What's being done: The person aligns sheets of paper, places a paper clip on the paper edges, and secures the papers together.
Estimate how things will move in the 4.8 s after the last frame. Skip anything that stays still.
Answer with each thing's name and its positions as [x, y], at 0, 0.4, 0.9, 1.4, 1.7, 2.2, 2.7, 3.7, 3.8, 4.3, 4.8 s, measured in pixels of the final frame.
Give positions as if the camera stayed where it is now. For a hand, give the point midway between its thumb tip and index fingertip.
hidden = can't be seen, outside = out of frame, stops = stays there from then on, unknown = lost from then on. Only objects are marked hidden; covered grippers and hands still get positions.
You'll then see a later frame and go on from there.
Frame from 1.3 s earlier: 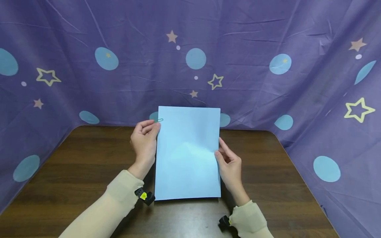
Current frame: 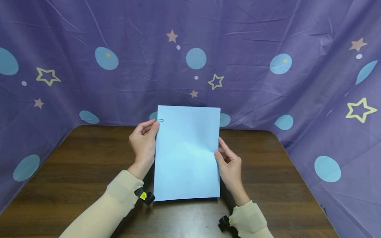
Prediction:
left hand: [152, 121] [153, 120] [154, 120] [155, 120] [155, 120] [155, 121] [155, 121] [156, 122] [156, 122] [157, 126] [157, 133]

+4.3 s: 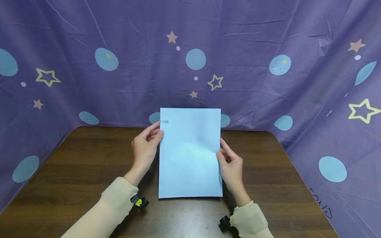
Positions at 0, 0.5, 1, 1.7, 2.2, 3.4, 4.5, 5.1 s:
stack of light blue paper sheets: [190, 153] [191, 153] [191, 153] [191, 153] [191, 155] [188, 160] [187, 166] [187, 167]
green paper clip: [164, 122] [165, 122] [165, 123] [166, 123] [167, 124] [166, 131] [168, 138] [168, 140]
left hand: [157, 126] [157, 133] [157, 138] [158, 142] [159, 144] [158, 149] [159, 152] [158, 154]
right hand: [214, 145] [214, 145] [214, 146] [215, 146] [214, 147] [210, 150] [206, 154] [206, 155]

